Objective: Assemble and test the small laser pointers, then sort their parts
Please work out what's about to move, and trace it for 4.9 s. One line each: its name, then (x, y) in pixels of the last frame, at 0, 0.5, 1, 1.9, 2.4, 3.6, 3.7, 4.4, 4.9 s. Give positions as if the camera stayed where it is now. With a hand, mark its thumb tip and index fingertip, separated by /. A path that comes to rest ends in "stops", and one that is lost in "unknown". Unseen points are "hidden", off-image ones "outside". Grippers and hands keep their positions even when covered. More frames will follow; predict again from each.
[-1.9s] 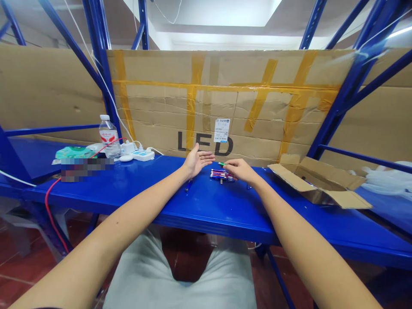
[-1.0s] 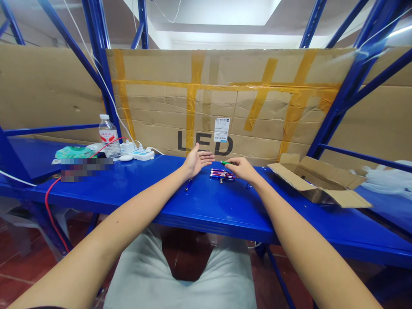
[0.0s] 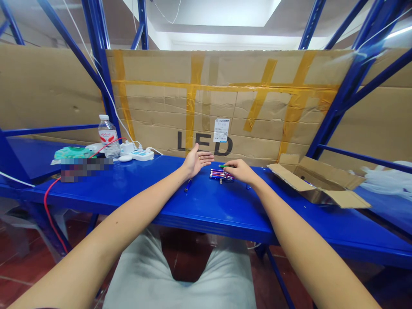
left hand: (195, 142)/(212, 152) (195, 142)/(213, 151) (195, 142)/(213, 152) (218, 167)/(221, 163) (216, 166)/(217, 166) (214, 168)/(216, 167) (214, 169)/(215, 168) (216, 168)/(218, 169) (194, 181)/(191, 178)
right hand: (223, 168)/(220, 170) (225, 163)/(222, 165) (224, 164)/(221, 164) (220, 166)/(226, 175) (224, 169)/(226, 164) (227, 169)/(224, 170) (227, 170)/(224, 171) (228, 167)/(227, 173) (208, 174)/(204, 177)

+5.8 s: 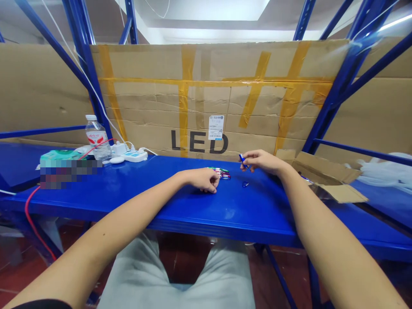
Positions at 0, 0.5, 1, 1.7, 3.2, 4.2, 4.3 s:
blue laser pointer body: (242, 160) (231, 165) (231, 167) (225, 176) (222, 179) (222, 171) (221, 171)
left hand: (215, 191)/(213, 189) (217, 180)/(219, 182) (215, 183)/(219, 185) (216, 184)/(214, 184) (214, 183)/(218, 184) (221, 177)/(221, 176) (220, 176)/(220, 176)
right hand: (242, 165)/(240, 162) (230, 172)/(231, 167) (230, 174)/(232, 170) (227, 184)/(228, 182) (229, 186)/(221, 184) (224, 176)/(224, 176) (225, 174)/(224, 175)

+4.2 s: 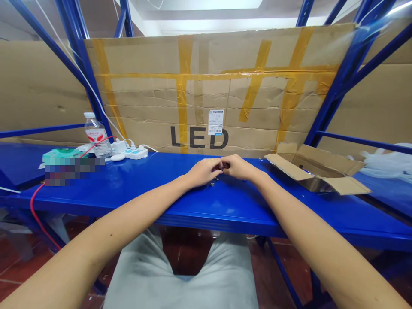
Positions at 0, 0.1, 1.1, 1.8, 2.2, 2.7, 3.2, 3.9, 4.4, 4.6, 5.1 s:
left hand: (220, 172)/(220, 171) (220, 171)/(220, 171) (220, 167)/(221, 167) (219, 167)/(220, 167) (219, 166)/(221, 166) (219, 166)/(220, 165) (212, 168)/(217, 169) (211, 179)/(212, 180) (218, 170)/(222, 170) (217, 171)/(220, 171) (216, 180)/(214, 181)

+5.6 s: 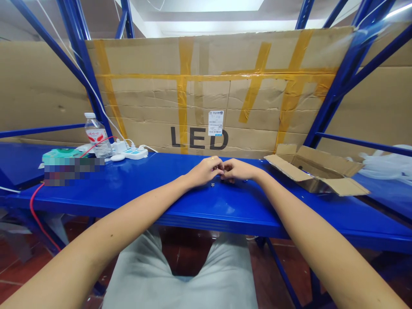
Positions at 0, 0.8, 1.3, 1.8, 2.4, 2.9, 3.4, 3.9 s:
blue laser pointer body: (222, 171) (220, 172) (216, 169) (217, 163) stops
silver button battery: (213, 185) (214, 170) hidden hidden hidden hidden hidden hidden
left hand: (221, 170)/(222, 171) (215, 174)/(215, 175) (216, 166)/(216, 168) (215, 163)/(214, 165) stops
right hand: (223, 179)/(222, 176) (222, 178)/(223, 177) (216, 172)/(220, 175) (217, 166)/(219, 164) (216, 165)/(219, 164) (217, 164)/(217, 166) (218, 164)/(217, 167) (219, 164)/(220, 165)

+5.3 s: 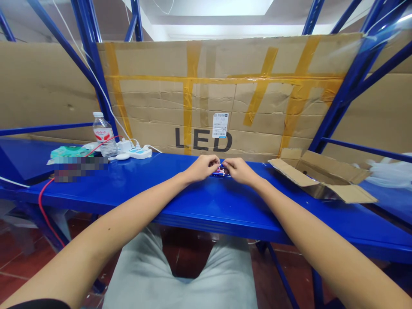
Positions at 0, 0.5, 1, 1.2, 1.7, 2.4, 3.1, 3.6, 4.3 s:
blue laser pointer body: (221, 165) (222, 164) (220, 164) (219, 164) (223, 168) (211, 160) (219, 166) (218, 161) (221, 164)
blue end cap with keychain: hidden hidden hidden hidden hidden (247, 183) (226, 172) (225, 164) (225, 167)
left hand: (218, 166)/(219, 168) (218, 165)/(219, 168) (218, 166)/(219, 168) (218, 164)/(219, 165) (224, 175)/(225, 160) (213, 162)/(215, 152) (227, 169)/(221, 171) (223, 163)/(214, 167) (219, 167)/(221, 163)
right hand: (223, 164)/(225, 172) (222, 167)/(225, 167) (222, 165)/(221, 170) (220, 163)/(221, 168) (218, 157)/(221, 162) (245, 187)/(250, 185) (224, 176)/(228, 176) (223, 162)/(227, 164) (227, 166)/(228, 166)

